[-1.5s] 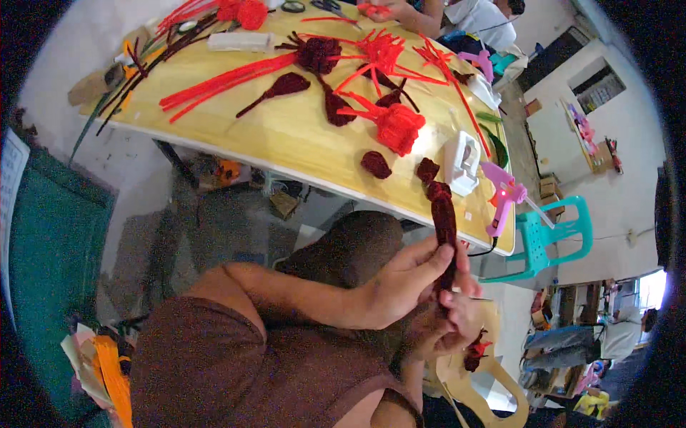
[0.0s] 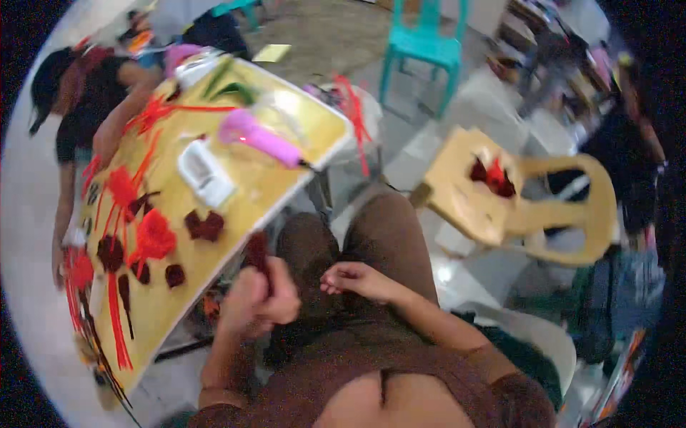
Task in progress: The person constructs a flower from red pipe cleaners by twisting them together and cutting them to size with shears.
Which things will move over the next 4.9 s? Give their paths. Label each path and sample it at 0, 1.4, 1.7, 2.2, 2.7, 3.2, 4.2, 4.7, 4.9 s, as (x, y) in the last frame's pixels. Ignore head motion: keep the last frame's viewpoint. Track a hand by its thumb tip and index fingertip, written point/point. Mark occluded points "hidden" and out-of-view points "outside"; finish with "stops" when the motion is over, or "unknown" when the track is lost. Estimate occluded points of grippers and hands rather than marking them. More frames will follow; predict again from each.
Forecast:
blue-handled shears: (333, 100) (363, 90) (410, 111) (384, 291) (387, 343) (294, 370) (304, 407) (290, 408) (274, 415)
bunch of dark red pipe cleaners: (258, 259) (338, 266) (348, 239) (371, 270) (379, 252) (339, 254) (292, 263) (348, 302) (396, 311)
left hand: (262, 277)/(285, 281) (339, 278)/(348, 287) (369, 246)/(364, 237) (359, 279)/(389, 268) (381, 259)/(358, 262) (348, 268)/(331, 262) (270, 308)/(300, 223) (329, 325)/(328, 267) (366, 319)/(368, 298)
right hand: (335, 275)/(329, 277) (355, 123)/(359, 124) (388, 180)/(390, 181) (382, 287)/(378, 275) (402, 274)/(405, 260) (386, 326)/(384, 304) outside/(365, 369) (407, 413)/(358, 360) (405, 373)/(367, 344)

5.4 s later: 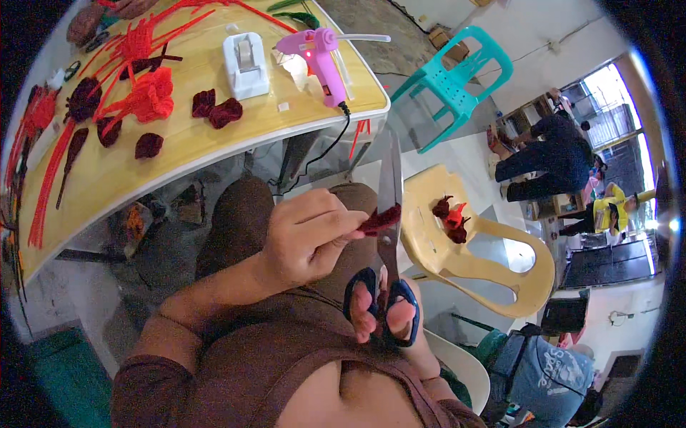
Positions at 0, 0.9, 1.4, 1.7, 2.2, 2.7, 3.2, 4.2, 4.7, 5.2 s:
blue-handled shears: (387, 248) (385, 243) (403, 256) (450, 208) (367, 155) (346, 107) hidden hidden hidden hidden
bunch of dark red pipe cleaners: (375, 223) (377, 226) (384, 217) (371, 213) (356, 257) (350, 249) (356, 203) (289, 185) (298, 193) (321, 193)
left hand: (359, 235)/(362, 221) (364, 232)/(366, 226) (370, 214)/(371, 215) (367, 212)/(374, 225) (352, 257)/(352, 259) (347, 249)/(345, 256) (351, 210)/(356, 217) (271, 192)/(276, 180) (179, 102)/(172, 66) (283, 206)/(284, 190)
right hand: (408, 315)/(355, 302) (422, 276)/(358, 266) (427, 273)/(377, 273) (467, 220)/(420, 212) (361, 166)/(376, 168) (342, 112)/(347, 117) (367, 200)/(364, 192) (316, 182)/(326, 173) (344, 161)/(343, 158) (346, 183)/(349, 175)

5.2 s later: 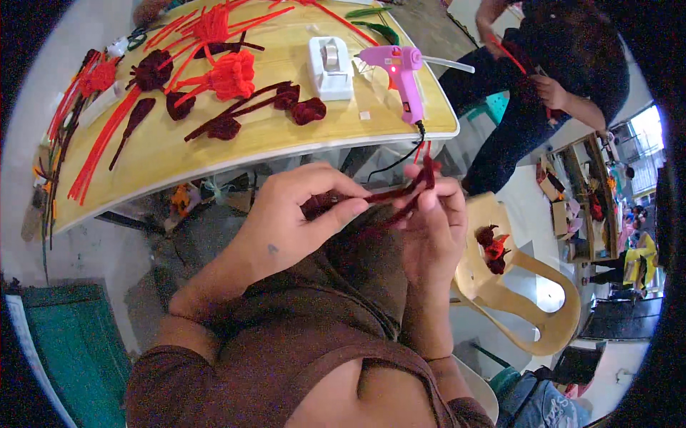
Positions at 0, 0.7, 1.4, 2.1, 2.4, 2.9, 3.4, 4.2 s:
bunch of dark red pipe cleaners: (394, 203) (388, 220) (466, 334) (481, 240) (467, 235) (451, 219) (437, 207) (450, 215)
short dark red pipe cleaner: (257, 105) (258, 74) (517, 229) hidden hidden hidden hidden hidden
left hand: (356, 209)/(359, 194) (242, 87)/(237, 81) (494, 242)/(519, 227) (466, 246)/(478, 226) (458, 232)/(464, 223) (444, 219)/(444, 199) (434, 205)/(432, 191) (453, 216)/(446, 205)
right hand: (420, 197)/(423, 190) (412, 211)/(413, 208) (479, 345)/(481, 340) (499, 232)/(503, 229) (494, 214)/(500, 209) (470, 209)/(494, 192) (448, 236)/(474, 201) (452, 233)/(456, 218)

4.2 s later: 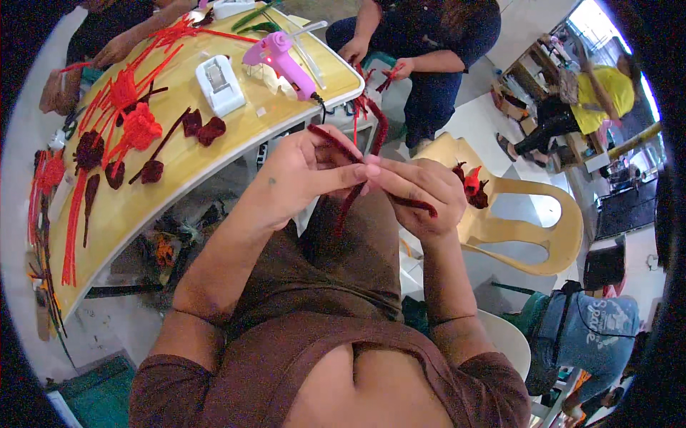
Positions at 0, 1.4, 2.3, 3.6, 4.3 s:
bunch of dark red pipe cleaners: (367, 169) (372, 195) (380, 166) (368, 166) (372, 162)
left hand: (367, 168)/(360, 161) (364, 186)/(361, 173) (376, 176)/(367, 158) (364, 207)/(368, 197) (326, 205)/(343, 179)
right hand: (381, 185)/(369, 169) (377, 199)/(377, 183) (393, 176)/(391, 166) (371, 163)/(373, 159) (377, 155)/(373, 149)

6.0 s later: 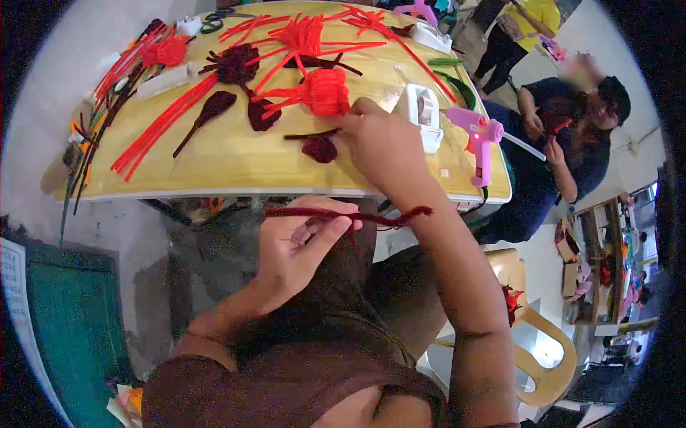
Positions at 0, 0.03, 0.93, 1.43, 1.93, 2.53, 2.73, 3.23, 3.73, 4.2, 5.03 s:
bunch of dark red pipe cleaners: (352, 217) (350, 214) (467, 252) (482, 260) (478, 264) (476, 259) (477, 259) (478, 261) (484, 250) (495, 256) (497, 280)
short dark red pipe cleaner: (332, 133) (332, 130) (493, 255) (507, 266) (505, 270) (502, 266) (503, 267) (505, 267) (510, 250) (523, 248) hidden
left hand: (343, 221)/(351, 210) (341, 218)/(349, 207) (467, 258)/(468, 248) (476, 274)/(485, 248) (472, 280)/(482, 245) (471, 268)/(475, 257) (473, 268)/(473, 265) (476, 272)/(475, 269) (480, 257)/(476, 256) (497, 252)/(489, 264) (500, 279)/(486, 290)
right hand: (353, 133)/(344, 124) (352, 134)/(344, 125) (471, 259)/(472, 237) (490, 261)/(493, 246) (493, 262)/(496, 252) (483, 261)/(490, 252) (486, 261)/(494, 251) (486, 262)/(496, 253) (488, 252)/(496, 246) (505, 275)/(511, 254) (495, 288)/(506, 271)

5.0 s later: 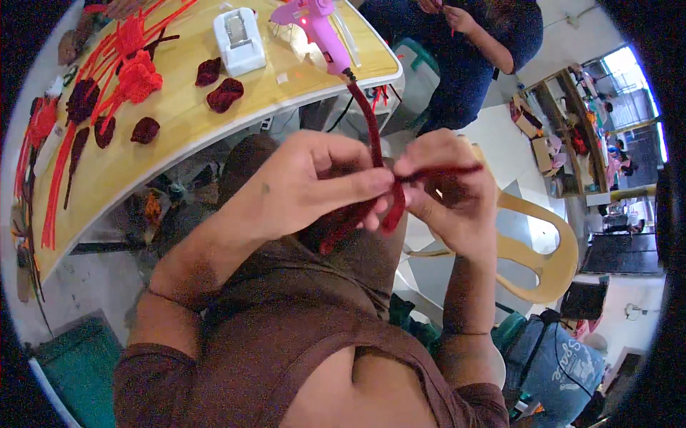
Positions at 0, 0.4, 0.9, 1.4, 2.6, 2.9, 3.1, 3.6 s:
bunch of dark red pipe cleaners: (393, 180) (407, 173) (420, 179) (414, 145) (400, 161) (393, 178) (398, 178) (395, 168)
left hand: (390, 177)/(382, 198) (384, 180)/(382, 170) (402, 183)/(398, 185) (399, 154)/(388, 152) (387, 199)/(381, 153) (386, 200)/(394, 94) (384, 194)/(380, 166) (376, 180)/(382, 150)
right hand: (399, 191)/(404, 163) (397, 167)/(411, 167) (419, 200)/(434, 183) (431, 155)/(433, 143) (405, 174)/(415, 153) (408, 190)/(405, 175) (410, 184)/(415, 171) (401, 172)/(409, 157)

